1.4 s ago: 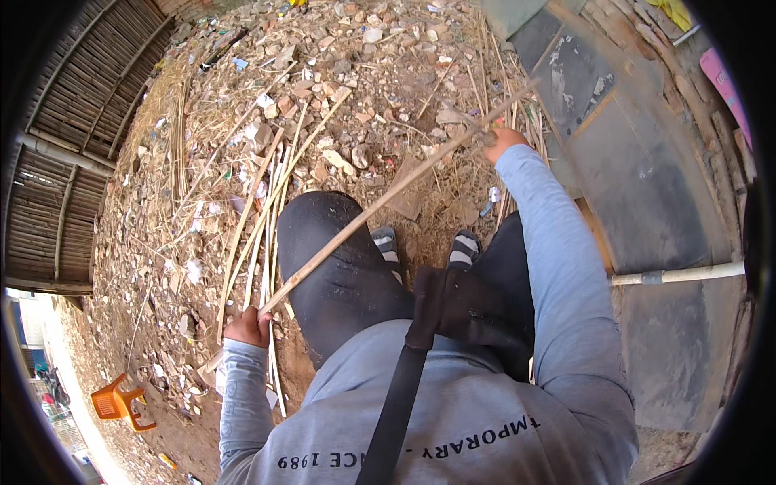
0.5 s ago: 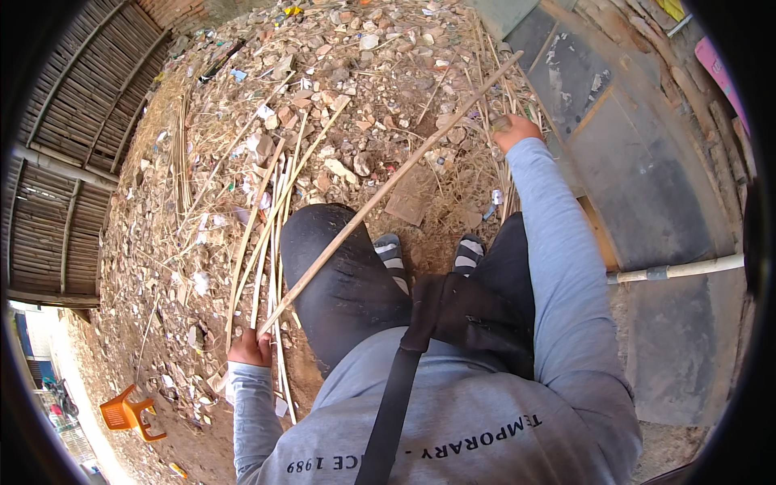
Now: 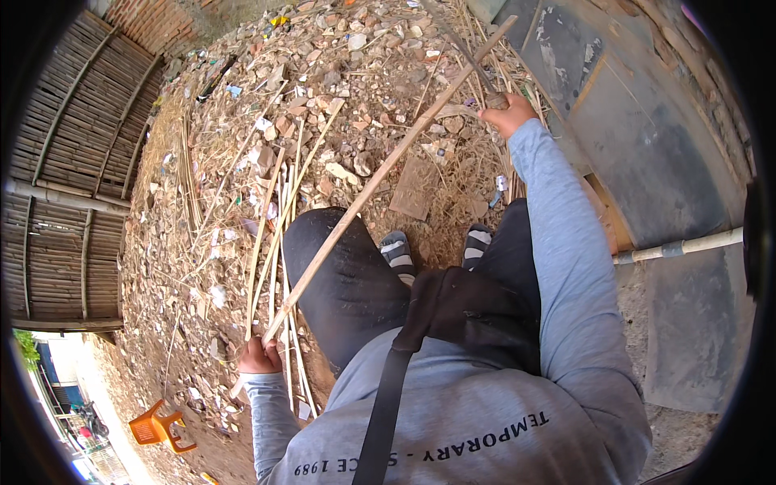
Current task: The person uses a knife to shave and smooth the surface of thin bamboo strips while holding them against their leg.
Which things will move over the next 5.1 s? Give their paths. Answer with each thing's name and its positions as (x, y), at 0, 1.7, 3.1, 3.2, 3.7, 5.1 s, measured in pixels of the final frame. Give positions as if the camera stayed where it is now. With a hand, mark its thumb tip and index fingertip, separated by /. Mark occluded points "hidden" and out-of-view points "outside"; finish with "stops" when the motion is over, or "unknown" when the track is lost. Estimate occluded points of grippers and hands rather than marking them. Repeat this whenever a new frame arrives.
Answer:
long thin bamboo strip: (369, 190) (340, 113) (382, 66) (383, 65) (393, 63) (396, 60)
long knife with wooden handle: (470, 58) (563, 31) (563, 44) (564, 44) (559, 41) (547, 38)
left hand: (268, 343)/(263, 347) (275, 337)/(286, 357) (277, 333)/(294, 343) stops
right hand: (481, 109)/(492, 103) (519, 77)/(529, 86) (524, 79)/(527, 87) (524, 79)/(526, 87) (520, 79)/(526, 87) (514, 83)/(522, 87)

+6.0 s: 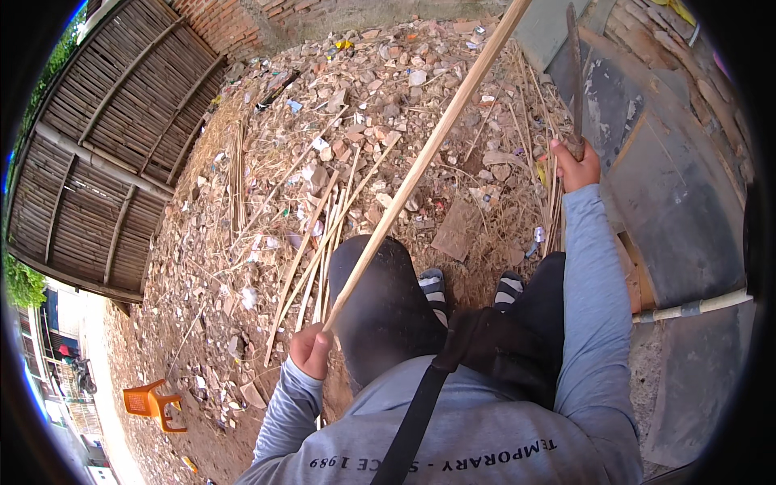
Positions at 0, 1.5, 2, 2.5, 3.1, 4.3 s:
long thin bamboo strip: (416, 172) (403, 243) (399, 252) (402, 255) (406, 255) (413, 250)
long knife with wooden handle: (577, 85) (392, 224) (399, 214) (399, 215) (397, 223) (409, 215)
left hand: (323, 334)/(329, 348) (346, 341)/(335, 354) (344, 339)/(334, 352) (344, 337)/(330, 349) stops
right hand: (554, 140)/(561, 144) (449, 245)/(448, 230) (454, 236)/(455, 226) (451, 240)/(450, 227) (454, 237)/(454, 221) (466, 234)/(464, 218)

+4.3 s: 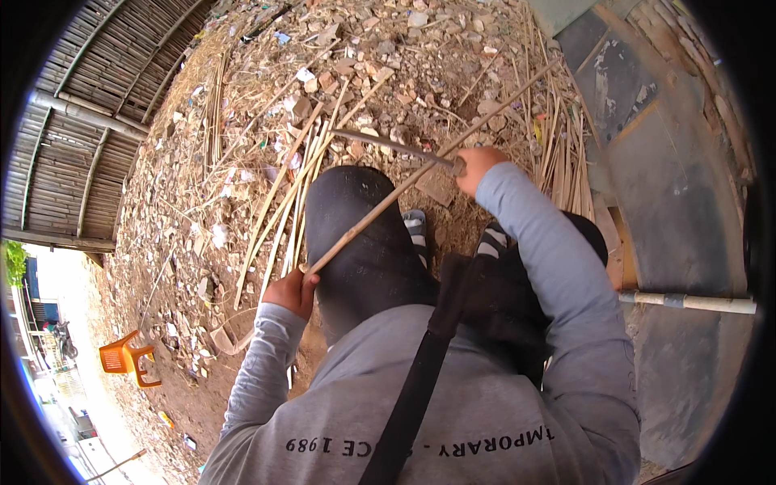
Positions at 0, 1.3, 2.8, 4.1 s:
long thin bamboo strip: (404, 186) (409, 184) (417, 192) (419, 193)
long knife with wooden handle: (403, 148) (439, 141) (470, 125) (459, 130)
right hand: (462, 176)/(461, 160) (482, 168)/(484, 156) (507, 167)/(507, 153) (511, 169)/(514, 151)

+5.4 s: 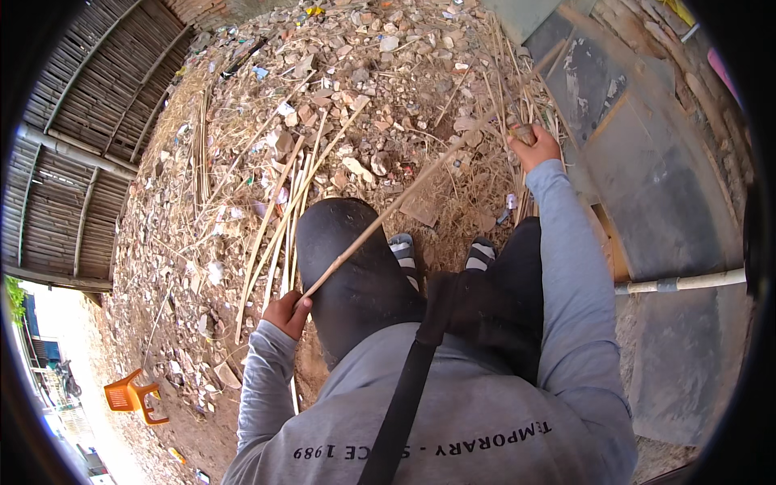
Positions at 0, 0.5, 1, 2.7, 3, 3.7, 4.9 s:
long thin bamboo strip: (403, 198) (389, 181) (404, 199) (435, 179) (422, 192) (398, 193) (399, 192)
long knife with wooden handle: (507, 115) (448, 116) (453, 100) (460, 89) (468, 91) (420, 125) (446, 138)
right hand: (507, 139)/(520, 128) (489, 160)/(496, 144) (464, 162)/(466, 146) (460, 150)/(462, 148) (464, 146)/(464, 142) (469, 165)/(475, 146) (461, 170)/(467, 161)

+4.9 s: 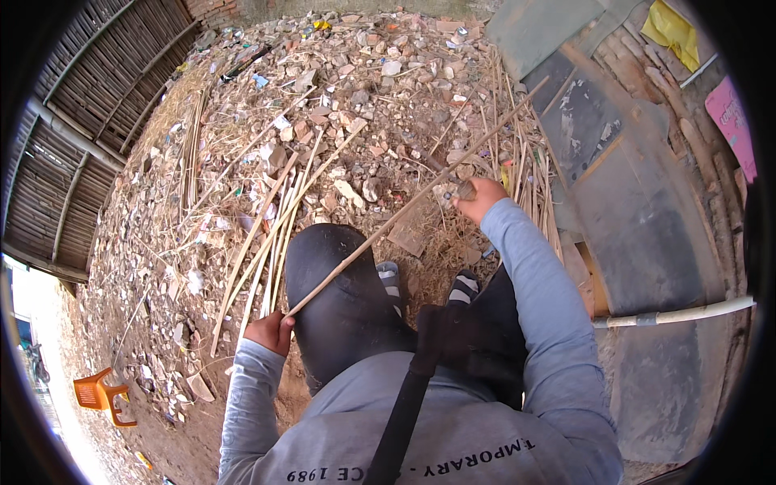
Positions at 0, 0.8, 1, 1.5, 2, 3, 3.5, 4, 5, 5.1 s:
long thin bamboo strip: (390, 222) (389, 217) (384, 216) (380, 218) (387, 228) (378, 224) (377, 228) (374, 234) (369, 229) (369, 227)
long knife with wooden handle: (441, 172) (442, 176) (405, 184) (383, 208) (398, 185) (398, 177) (384, 195) (370, 216) (379, 214) (391, 185)
left hand: (290, 318)/(279, 327) (289, 316)/(282, 323) (289, 318)/(280, 328) (289, 319)/(281, 328) (286, 331)/(287, 342) (300, 324)/(281, 328) (296, 325)/(277, 325) (300, 323)/(282, 322) (300, 341)/(289, 345) (297, 335)/(290, 342)
right hand: (454, 205)/(460, 196) (463, 202)/(469, 189) (447, 214)/(454, 198) (441, 226)/(446, 215) (442, 220)/(452, 201) (446, 210)/(451, 195) (441, 222)/(441, 203) (433, 231)/(436, 216) (436, 228)/(441, 213) (438, 219)/(444, 207)

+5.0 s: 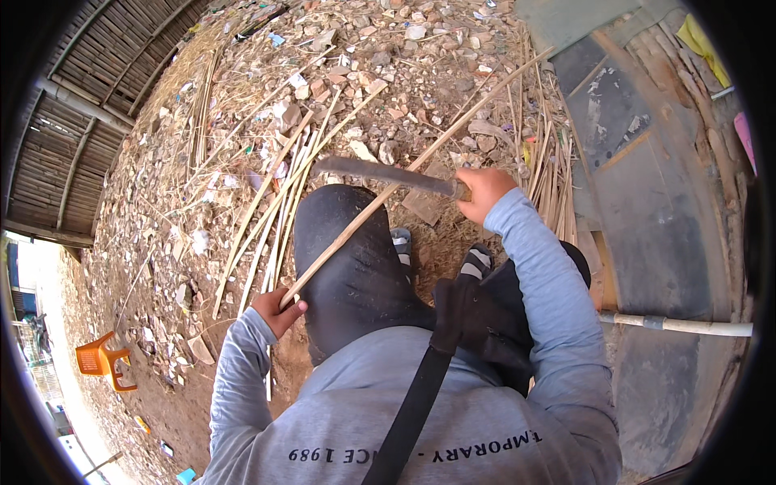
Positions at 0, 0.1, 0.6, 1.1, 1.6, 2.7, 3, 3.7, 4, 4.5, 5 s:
long thin bamboo strip: (388, 192) (388, 190) (389, 193) (386, 193) (390, 197) (389, 184) (390, 176) (390, 185) (393, 187) (385, 186) (392, 185)
long knife with wooden handle: (400, 177) (415, 148) (433, 128) (393, 163) (392, 180) (367, 197) (395, 148) (382, 174) (394, 171) (371, 173) (399, 156)
left hand: (306, 306)/(294, 309) (304, 300)/(296, 306) (296, 301)/(295, 304) (293, 298)/(292, 307) (293, 293)/(294, 297) (295, 283)/(292, 289) (293, 282)/(291, 291) (291, 294)/(293, 297) (293, 291)/(290, 290) (287, 293)/(283, 293) (294, 285)/(288, 284)
right hand: (459, 197)/(466, 183) (462, 188)/(468, 176) (466, 176)/(467, 161) (448, 194)/(452, 174) (448, 206)/(446, 186) (434, 210)/(432, 191) (451, 186)/(454, 172) (442, 209)/(441, 194) (451, 203)/(448, 188) (435, 200)/(436, 186) (445, 199)/(445, 185)

